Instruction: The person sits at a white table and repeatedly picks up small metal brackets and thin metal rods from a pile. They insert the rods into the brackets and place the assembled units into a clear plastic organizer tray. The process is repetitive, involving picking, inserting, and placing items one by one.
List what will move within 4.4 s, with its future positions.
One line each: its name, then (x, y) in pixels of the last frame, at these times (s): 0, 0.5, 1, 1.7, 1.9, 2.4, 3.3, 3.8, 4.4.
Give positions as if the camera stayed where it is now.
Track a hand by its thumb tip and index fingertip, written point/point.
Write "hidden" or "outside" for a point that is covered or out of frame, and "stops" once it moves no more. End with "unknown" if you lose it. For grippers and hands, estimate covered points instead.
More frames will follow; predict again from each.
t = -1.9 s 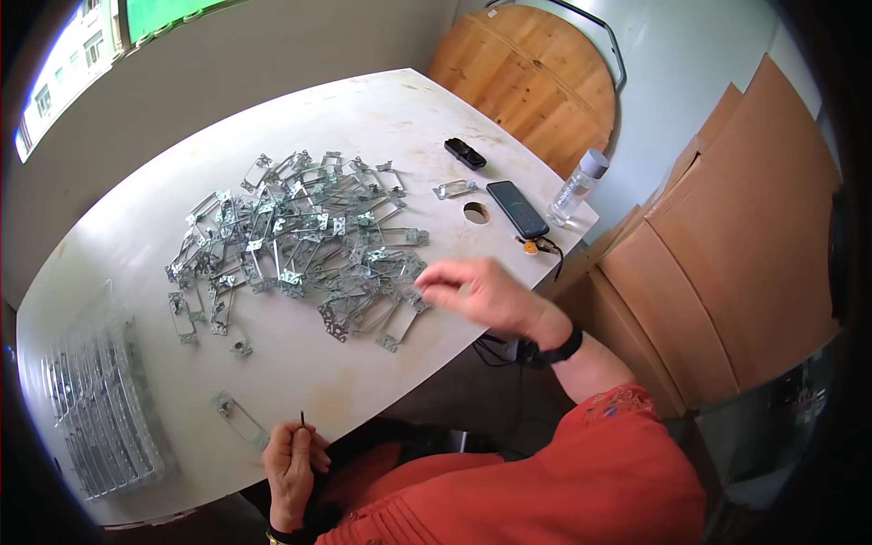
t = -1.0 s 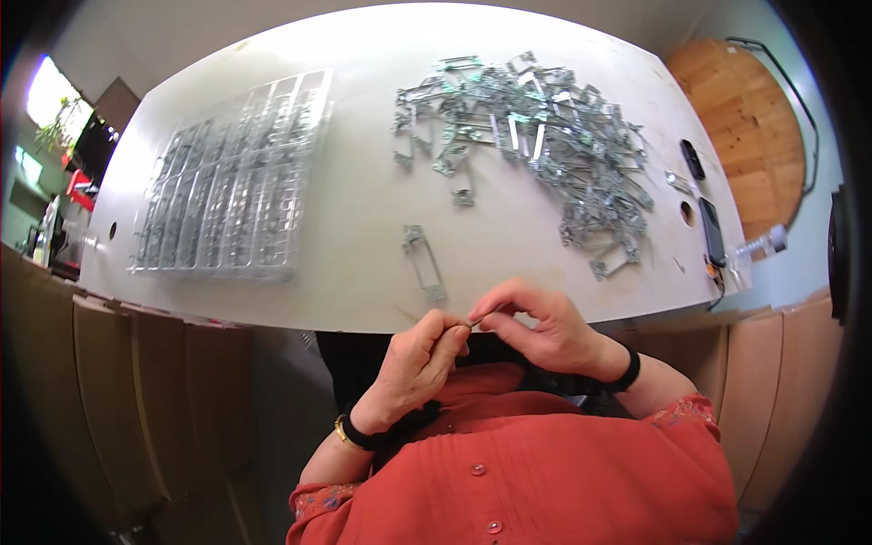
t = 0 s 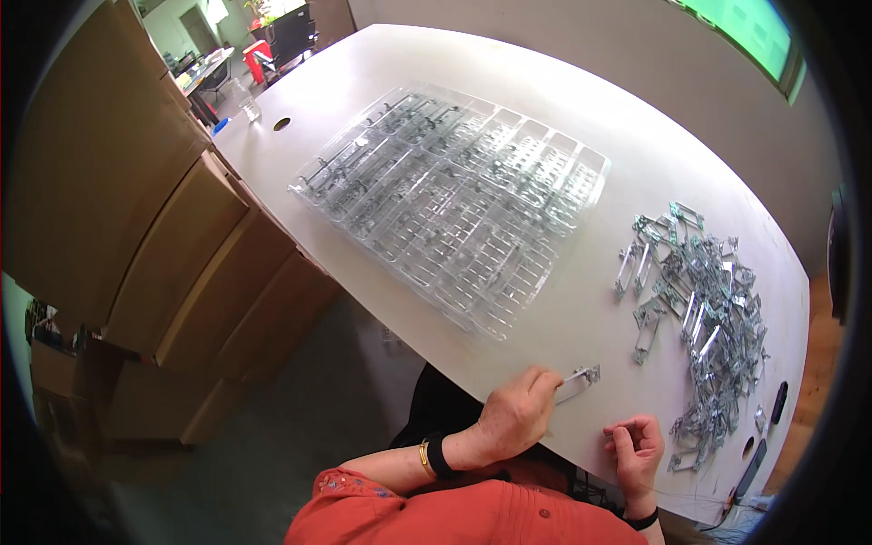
silver metal bracket: (568, 387) (572, 388) (566, 386) (564, 377) (562, 378) (571, 407) stops
thin dark metal rod: (612, 432) (615, 427) (613, 421) (608, 424) (607, 423) (623, 418) (617, 420) stops
left hand: (551, 391)/(558, 378) (558, 404)/(564, 382) (553, 419)/(559, 379) (543, 398)/(556, 366) (543, 397)/(556, 365) (550, 422)/(564, 386) stops

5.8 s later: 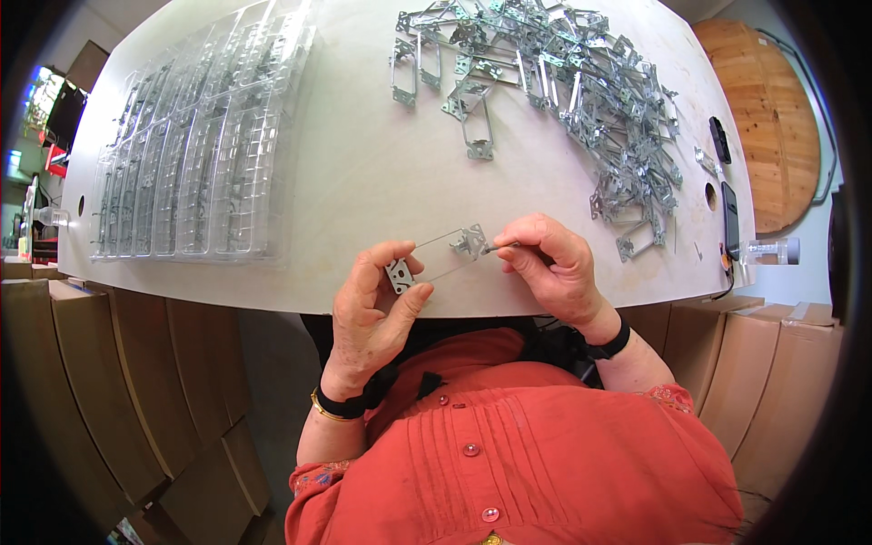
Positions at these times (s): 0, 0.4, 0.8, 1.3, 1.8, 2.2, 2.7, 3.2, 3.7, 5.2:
right hand: (499, 253)/(501, 244) (500, 254)/(500, 244) (500, 253)/(499, 244) (501, 255)/(499, 246) (502, 254)/(504, 245) (510, 243)/(503, 237) (496, 234)/(492, 226) (498, 233)/(499, 229) (496, 234)/(497, 227) (492, 239)/(500, 233)

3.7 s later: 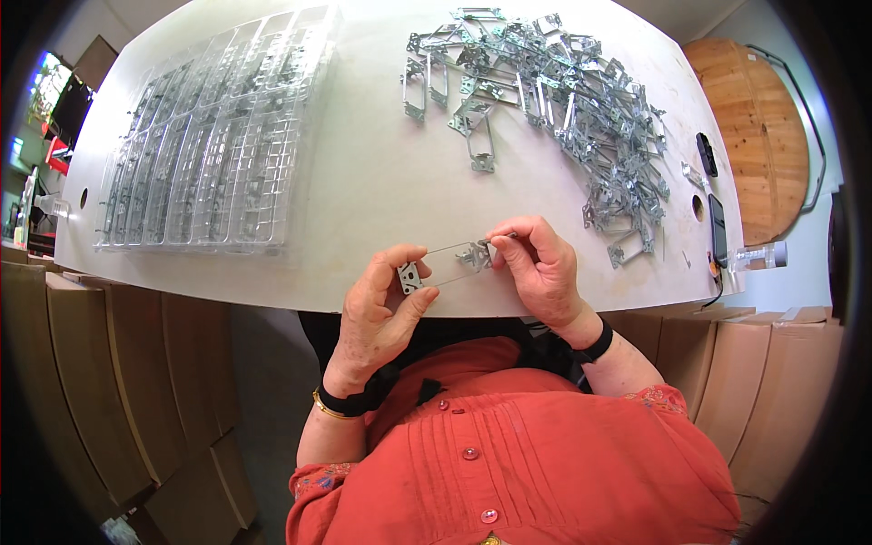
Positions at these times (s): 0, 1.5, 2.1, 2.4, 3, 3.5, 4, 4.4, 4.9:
silver metal bracket: (444, 266) (438, 259) (428, 247) (424, 241) (426, 245) (433, 235) (435, 242) (448, 256) (450, 257)
thin dark metal rod: (496, 238) (495, 243) (481, 247) (477, 256) (471, 273) (489, 269) (503, 262) (515, 251) (513, 249)
left hand: (429, 292)/(420, 253) (422, 284)/(411, 247) (407, 251)/(393, 212) (401, 230)/(389, 212) (427, 242)/(398, 212) (443, 254)/(435, 242) (441, 270)/(431, 261) (449, 275)/(439, 268) (448, 280)/(441, 268)
right hand: (497, 240)/(497, 234) (493, 244)/(501, 238) (482, 245)/(487, 242) (472, 258)/(477, 253) (472, 277)/(470, 268) (490, 266)/(492, 262) (504, 256)/(509, 255) (516, 252)/(524, 250) (510, 251)/(518, 249)

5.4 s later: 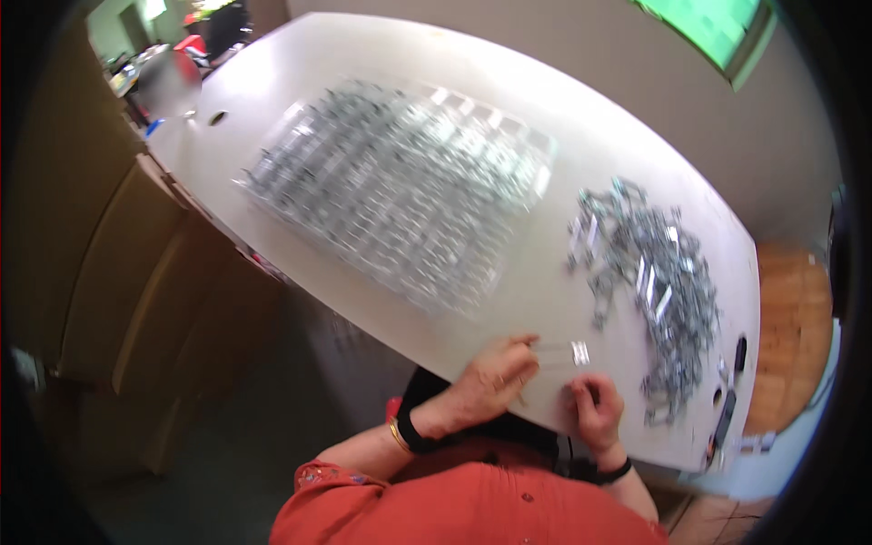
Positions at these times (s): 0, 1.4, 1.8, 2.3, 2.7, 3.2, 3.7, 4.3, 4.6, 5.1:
silver metal bracket: (555, 354) (543, 370) (543, 370) (544, 370) (544, 371) (545, 376) (546, 378) (547, 377) (549, 374) (543, 359)
left hand: (531, 370)/(531, 364) (515, 383)/(519, 375) (514, 382)/(518, 375) (514, 382)/(518, 375) (515, 382)/(518, 375) (516, 386)/(518, 379) (517, 388)/(520, 381) (516, 388)/(519, 381) (522, 380)/(521, 373) (510, 336)/(504, 336)

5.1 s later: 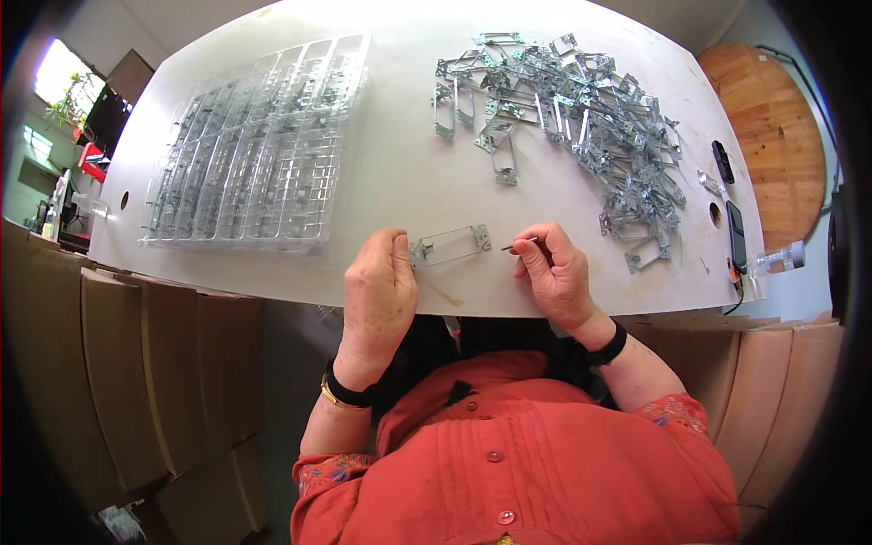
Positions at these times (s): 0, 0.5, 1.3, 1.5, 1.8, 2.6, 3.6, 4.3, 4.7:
silver metal bracket: (450, 245) (454, 244) (162, 147) (160, 139) (184, 119) (203, 113) (197, 117) stops
left hand: (404, 238)/(404, 240) (430, 242)/(424, 239) (150, 167)/(150, 176) (146, 157)/(147, 164) (183, 134)/(182, 140) (212, 125)/(211, 127) (217, 113)/(213, 116) (498, 246)/(494, 236) (504, 248)/(498, 241)

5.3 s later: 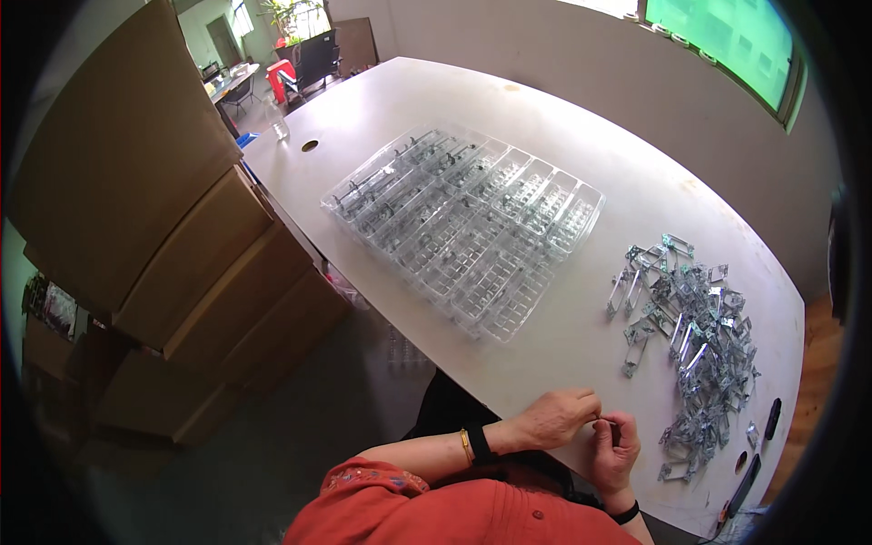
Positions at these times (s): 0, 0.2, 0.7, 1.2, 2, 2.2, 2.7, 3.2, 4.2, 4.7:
thin dark metal rod: (602, 418) (603, 418) (607, 417) (626, 418) (625, 421) (620, 421) (616, 425) (614, 420) (608, 438) (694, 433)
left hand: (593, 419)/(591, 412) (593, 419)/(590, 414) (597, 417)/(595, 411) (596, 412)/(594, 408) (601, 438)/(604, 430) (601, 448)/(604, 442) (601, 463)/(606, 454) (598, 455)/(604, 445) (575, 423)/(576, 422) (572, 418)/(575, 419)
right hand: (597, 424)/(602, 420) (598, 422)/(604, 419) (608, 419)/(610, 416) (622, 418)/(622, 416) (621, 420)/(623, 422) (618, 417)/(622, 419) (617, 418)/(623, 420) (616, 415)/(620, 416) (605, 439)/(606, 436) (689, 433)/(690, 438)

